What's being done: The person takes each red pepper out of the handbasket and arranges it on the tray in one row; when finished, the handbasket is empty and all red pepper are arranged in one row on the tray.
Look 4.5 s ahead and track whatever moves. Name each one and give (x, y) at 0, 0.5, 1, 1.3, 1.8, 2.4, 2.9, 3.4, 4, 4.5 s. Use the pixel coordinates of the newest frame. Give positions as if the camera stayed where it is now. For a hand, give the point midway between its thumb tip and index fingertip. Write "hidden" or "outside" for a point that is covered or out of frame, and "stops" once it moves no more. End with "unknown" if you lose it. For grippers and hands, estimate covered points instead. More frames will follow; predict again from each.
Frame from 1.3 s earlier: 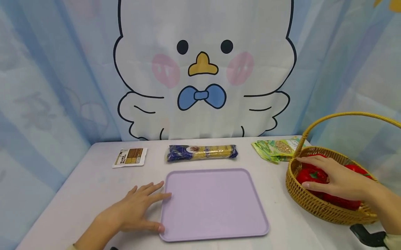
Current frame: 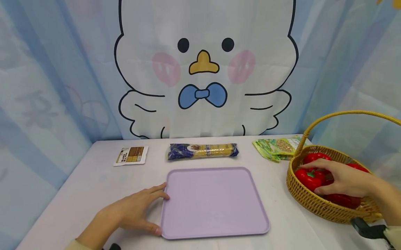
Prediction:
red bell pepper: (311, 178) (311, 173) (309, 167) (300, 164) (276, 159) (246, 158) (227, 158) (208, 162) (193, 167) (189, 170)
right hand: (307, 178) (308, 170) (307, 163) (298, 161) (275, 160) (246, 159) (226, 158) (208, 161) (195, 165) (191, 168)

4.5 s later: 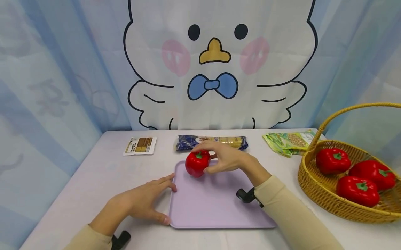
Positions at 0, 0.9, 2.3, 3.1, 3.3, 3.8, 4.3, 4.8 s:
right hand: (200, 161) (195, 160) (218, 162) (251, 162) (259, 161) (275, 163) (287, 164) (299, 165)

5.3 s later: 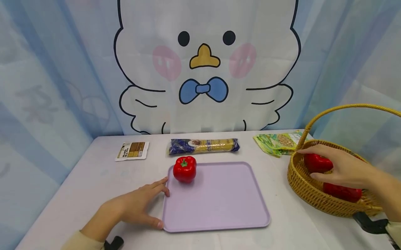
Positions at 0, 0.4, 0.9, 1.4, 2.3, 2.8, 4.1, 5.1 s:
red bell pepper: (342, 191) (342, 191) (342, 191) (335, 186) (325, 173) (310, 158) (256, 150) (227, 154)
right hand: (303, 163) (317, 168) (329, 178) (334, 182) (323, 170) (311, 159) (261, 150) (228, 153)

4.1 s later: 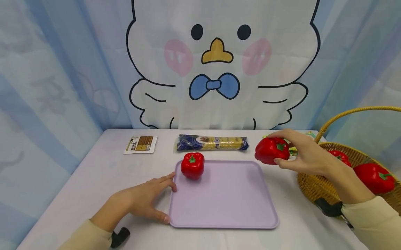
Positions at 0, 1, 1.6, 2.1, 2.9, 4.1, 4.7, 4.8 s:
red bell pepper: (273, 151) (239, 153) (226, 162) (222, 167) (216, 165) stops
right hand: (273, 150) (238, 152) (224, 160) (221, 164) (215, 161) (247, 156) (269, 157) (274, 157)

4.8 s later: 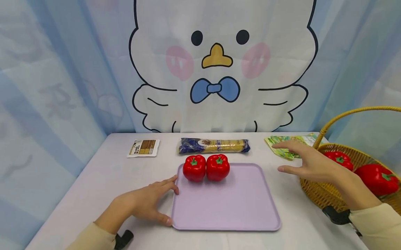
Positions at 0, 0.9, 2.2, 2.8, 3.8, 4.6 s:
red bell pepper: (337, 162) (337, 162) (332, 164) (336, 164) (331, 162) (308, 160)
right hand: (275, 158) (308, 157) (326, 158) (330, 160) (329, 157) (311, 156)

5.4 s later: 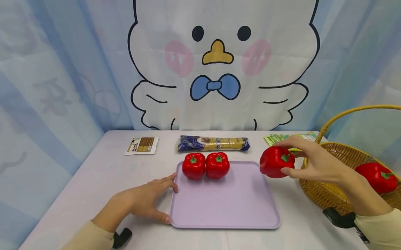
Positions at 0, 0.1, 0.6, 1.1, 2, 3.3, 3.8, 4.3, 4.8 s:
red bell pepper: (277, 162) (273, 161) (255, 162) (246, 165) (240, 166) stops
right hand: (278, 159) (274, 159) (256, 159) (246, 161) (239, 162) (246, 161) (258, 160) (275, 160) (300, 161)

